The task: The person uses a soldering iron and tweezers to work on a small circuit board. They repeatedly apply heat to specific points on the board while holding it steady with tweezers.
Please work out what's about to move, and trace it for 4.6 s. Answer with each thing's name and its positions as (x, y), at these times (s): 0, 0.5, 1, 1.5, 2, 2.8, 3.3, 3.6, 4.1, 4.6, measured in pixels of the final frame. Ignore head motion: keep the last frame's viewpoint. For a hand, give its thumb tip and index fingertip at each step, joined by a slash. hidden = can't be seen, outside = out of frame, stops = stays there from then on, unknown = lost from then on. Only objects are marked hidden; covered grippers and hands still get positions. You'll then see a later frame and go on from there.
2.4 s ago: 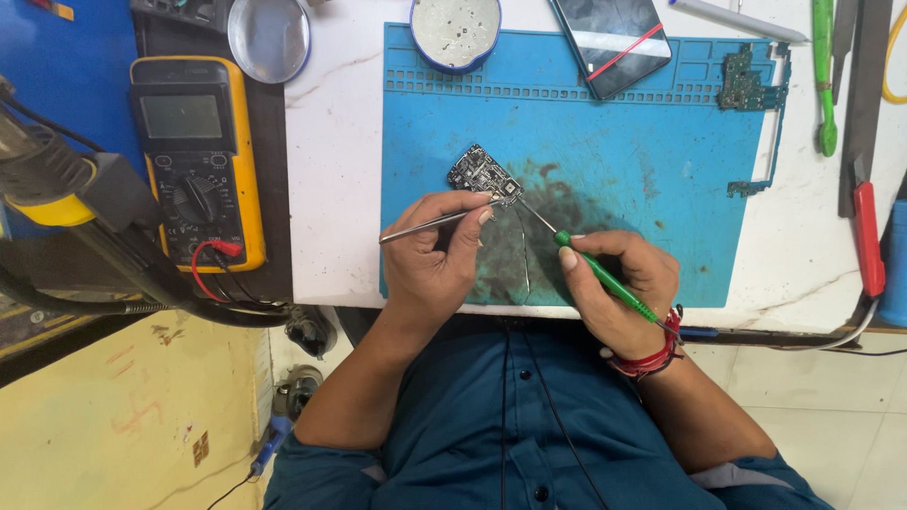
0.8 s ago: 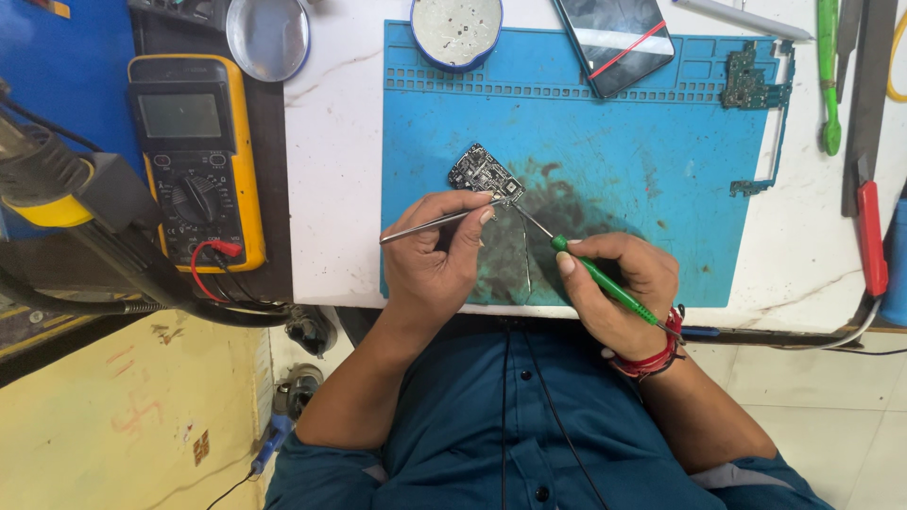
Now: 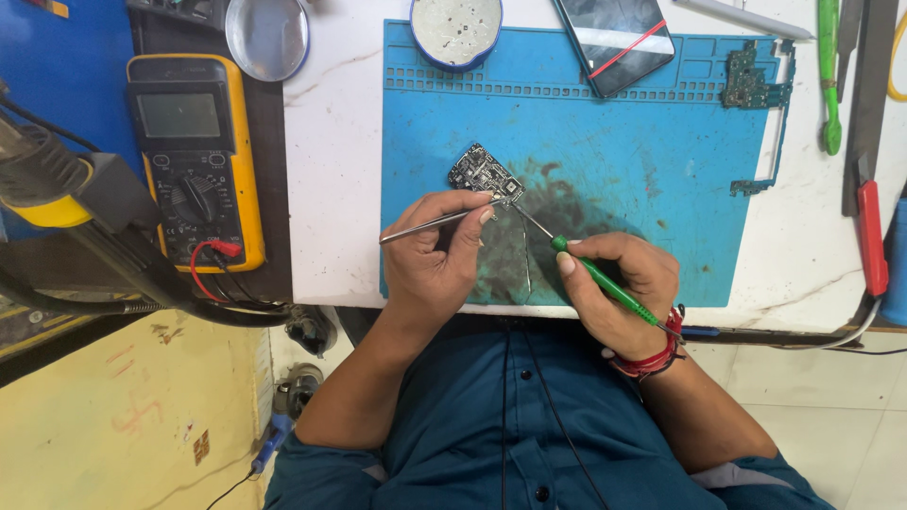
metal tweezers: (438, 222) (438, 222) (437, 222) (434, 219) (435, 220) (410, 244) (418, 220) (421, 213) (443, 218) (439, 219)
small black circuit board: (485, 174) (484, 174) (485, 174) (485, 174) (484, 175) (487, 183) (488, 187) (500, 184) stops
left hand: (487, 209)/(485, 195) (488, 208)/(483, 195) (488, 208)/(483, 195) (483, 208)/(481, 199) (483, 208)/(482, 199) (452, 219)/(448, 208) (459, 203)/(452, 192) (463, 199)/(458, 185) (487, 212)/(484, 200) (485, 209)/(483, 200)
right hand: (567, 255)/(576, 247) (568, 254)/(577, 246) (568, 253)/(577, 245) (572, 254)/(579, 247) (571, 254)/(578, 247) (574, 246)/(583, 230) (571, 256)/(580, 245) (579, 254)/(586, 244) (570, 261)/(583, 260) (568, 262)/(577, 259)

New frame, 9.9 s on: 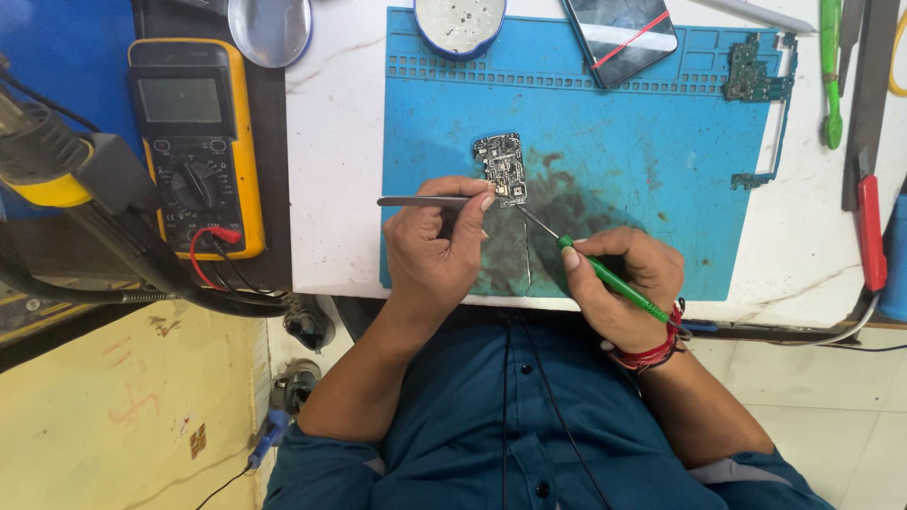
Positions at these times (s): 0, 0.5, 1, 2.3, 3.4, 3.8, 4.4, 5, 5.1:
green soldering iron: (602, 273) (601, 276) (602, 276) (629, 274) (534, 210) (533, 208) (527, 223) (593, 235) (606, 243)
metal tweezers: (439, 201) (439, 203) (439, 203) (419, 218) (388, 221) (399, 215) (406, 241) (396, 237) (405, 217)
small black circuit board: (502, 167) (500, 169) (500, 169) (506, 190) (487, 184) (476, 179) (481, 183) (481, 195) (481, 195)
left hand: (487, 194)/(484, 186) (487, 194)/(483, 186) (486, 194)/(484, 185) (472, 203)/(461, 183) (422, 213)/(418, 192) (436, 203)/(433, 185) (450, 230)/(443, 206) (445, 227)/(437, 210) (455, 211)/(443, 200)
right hand: (571, 252)/(579, 248) (569, 251)/(578, 248) (570, 252)/(577, 248) (602, 246)/(608, 238) (481, 229)/(507, 157) (489, 223)/(505, 161) (497, 227)/(503, 171) (571, 230)/(587, 182) (582, 232)/(588, 203)

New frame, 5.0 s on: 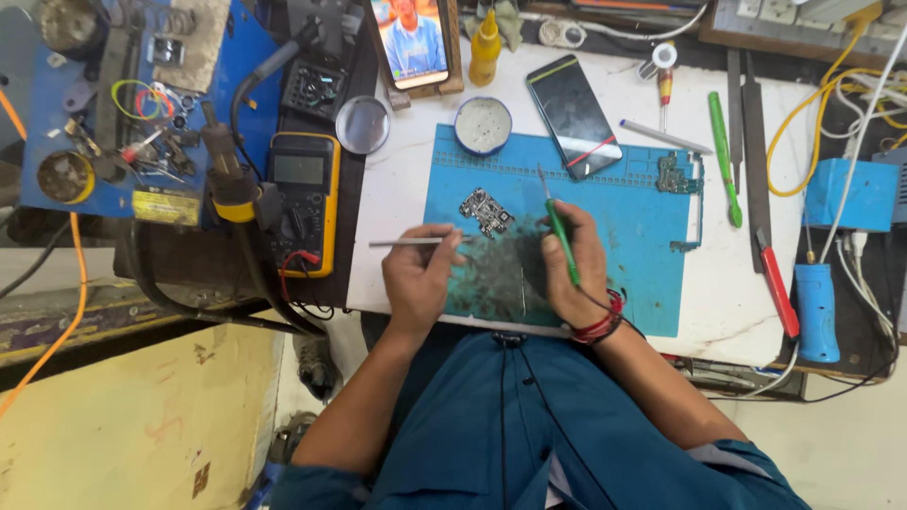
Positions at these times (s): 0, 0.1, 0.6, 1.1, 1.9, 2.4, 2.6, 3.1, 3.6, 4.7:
green soldering iron: (563, 241) (573, 250) (574, 258) (589, 280) (566, 259) stops
metal tweezers: (422, 241) (430, 227) (450, 211) stops
small black circuit board: (486, 213) (486, 213) (480, 192) (478, 191) (479, 189) stops
left hand: (458, 234)/(452, 224) (466, 223)/(457, 217) (478, 208)/(473, 202) (478, 209)/(473, 204) (478, 206)/(473, 202) stops
right hand: (547, 236)/(557, 205) (556, 242)/(560, 223) (548, 243)/(554, 239) (563, 265)/(571, 258) (539, 244)/(547, 239) stops

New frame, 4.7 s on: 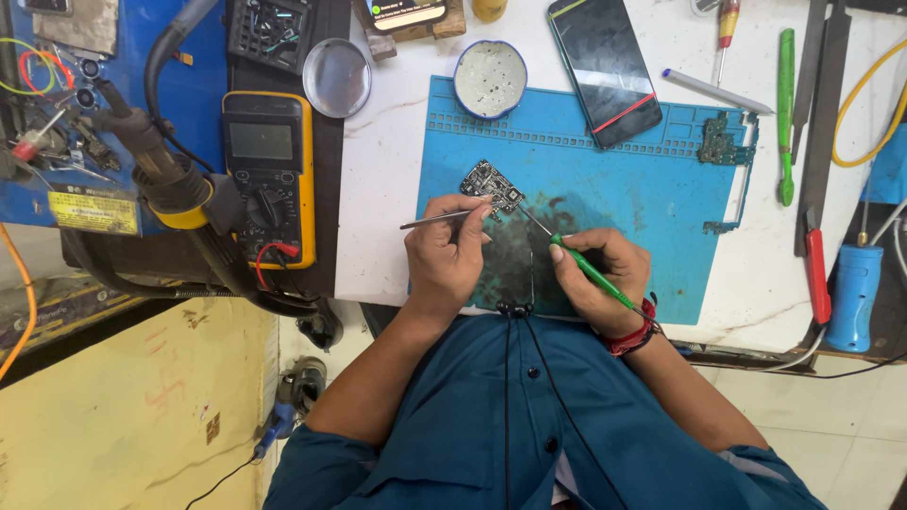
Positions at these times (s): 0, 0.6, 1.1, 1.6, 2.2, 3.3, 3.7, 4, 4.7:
green soldering iron: (587, 266) (585, 270) (584, 269) (588, 267) (588, 267) (589, 266) (590, 265) (589, 265) (556, 253)
metal tweezers: (449, 215) (449, 216) (449, 217) (449, 217) (449, 218) (449, 217) (449, 217) (450, 217) (430, 220)
left hand: (486, 210)/(478, 203) (484, 209)/(478, 203) (486, 210)/(478, 203) (486, 211)/(479, 203) (486, 210)/(479, 205) (487, 209)/(480, 203) (487, 209)/(480, 203) (486, 209)/(480, 203) (458, 215)/(455, 211)
right hand: (558, 249)/(566, 243) (556, 253)/(564, 246) (557, 252)/(564, 245) (559, 250)/(567, 242) (559, 250)/(567, 242) (560, 249)/(569, 241) (561, 247)/(570, 239) (561, 247)/(571, 241) (532, 251)/(541, 204)

